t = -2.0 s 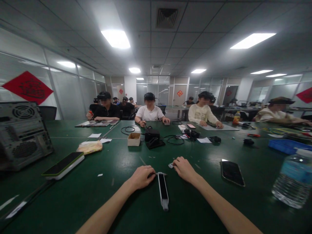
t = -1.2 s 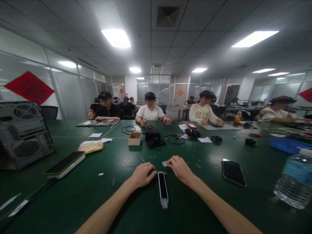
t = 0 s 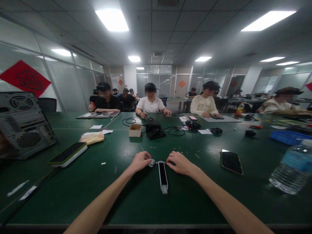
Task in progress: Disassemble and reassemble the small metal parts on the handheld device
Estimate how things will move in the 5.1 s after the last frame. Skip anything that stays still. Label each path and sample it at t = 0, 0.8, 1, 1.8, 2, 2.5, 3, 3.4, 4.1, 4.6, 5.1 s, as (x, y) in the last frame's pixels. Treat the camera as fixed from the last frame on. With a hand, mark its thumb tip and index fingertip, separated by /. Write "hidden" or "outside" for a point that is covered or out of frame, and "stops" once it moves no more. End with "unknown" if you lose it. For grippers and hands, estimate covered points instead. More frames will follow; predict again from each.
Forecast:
small silver metal bracket: hidden hidden hidden (178, 158) (179, 157) (172, 162) (169, 164) stops
left hand: (152, 160)/(151, 159) (154, 162)/(153, 161) stops
right hand: (167, 163)/(167, 164) (167, 164)/(166, 165) (168, 163)/(167, 163) (180, 156)/(181, 154) (176, 159)/(180, 157) (172, 167)/(169, 160) (169, 169)/(166, 163) (168, 168)/(165, 162) (176, 150)/(174, 148) (178, 154)/(176, 155) (172, 157)/(169, 156)

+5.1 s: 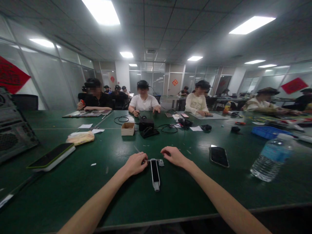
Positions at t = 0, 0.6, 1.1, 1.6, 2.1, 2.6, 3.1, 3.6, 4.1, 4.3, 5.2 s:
left hand: (146, 162)/(147, 162) (147, 162)/(148, 162) (146, 162)/(148, 162) (147, 162)/(148, 162) (146, 162)/(147, 162) (147, 160)/(147, 161) (146, 159)/(147, 160) (151, 159)/(152, 157) (152, 161)/(152, 159) (150, 160)/(150, 159) (146, 160)/(147, 162)
right hand: (165, 155)/(161, 154) (162, 160)/(158, 159) (161, 160)/(158, 159) (160, 160)/(158, 159) (159, 162)/(156, 158) (182, 150)/(180, 151) (178, 149)/(179, 150) (154, 159)/(151, 161) (153, 158)/(152, 158) (155, 158)/(153, 157) (160, 161)/(160, 161)

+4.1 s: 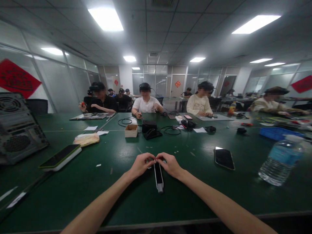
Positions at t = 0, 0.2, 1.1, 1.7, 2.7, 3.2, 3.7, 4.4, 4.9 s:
right hand: (157, 160)/(156, 160) (158, 159)/(156, 158) (163, 162)/(163, 163) (162, 162)/(163, 163) (162, 163)/(162, 162) (179, 152)/(177, 149) (178, 151)/(178, 152) (165, 160)/(165, 161) (165, 162)/(163, 161)

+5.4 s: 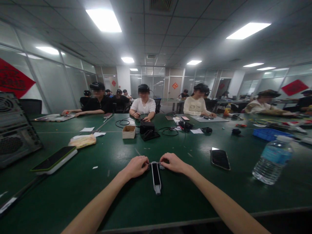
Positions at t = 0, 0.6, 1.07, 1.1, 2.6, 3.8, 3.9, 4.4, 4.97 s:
right hand: (161, 164)/(160, 164) (161, 162)/(160, 164) (161, 164)/(161, 164) (161, 164)/(161, 164) (161, 162)/(161, 163) (162, 162)/(161, 164) (163, 161)/(161, 163) (172, 154)/(170, 153) (168, 153)/(166, 153)

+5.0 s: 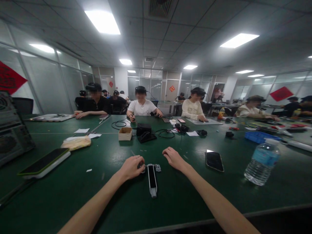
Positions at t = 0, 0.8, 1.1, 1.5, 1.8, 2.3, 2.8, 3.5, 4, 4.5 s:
left hand: (144, 166)/(143, 165) (150, 165)/(150, 166) (145, 166)/(145, 164) (141, 165)/(141, 166) stops
right hand: (165, 155)/(162, 155) (151, 164)/(149, 165) (154, 162)/(152, 161) (160, 162)/(158, 161) (160, 164)/(159, 165) (158, 167)/(158, 167) stops

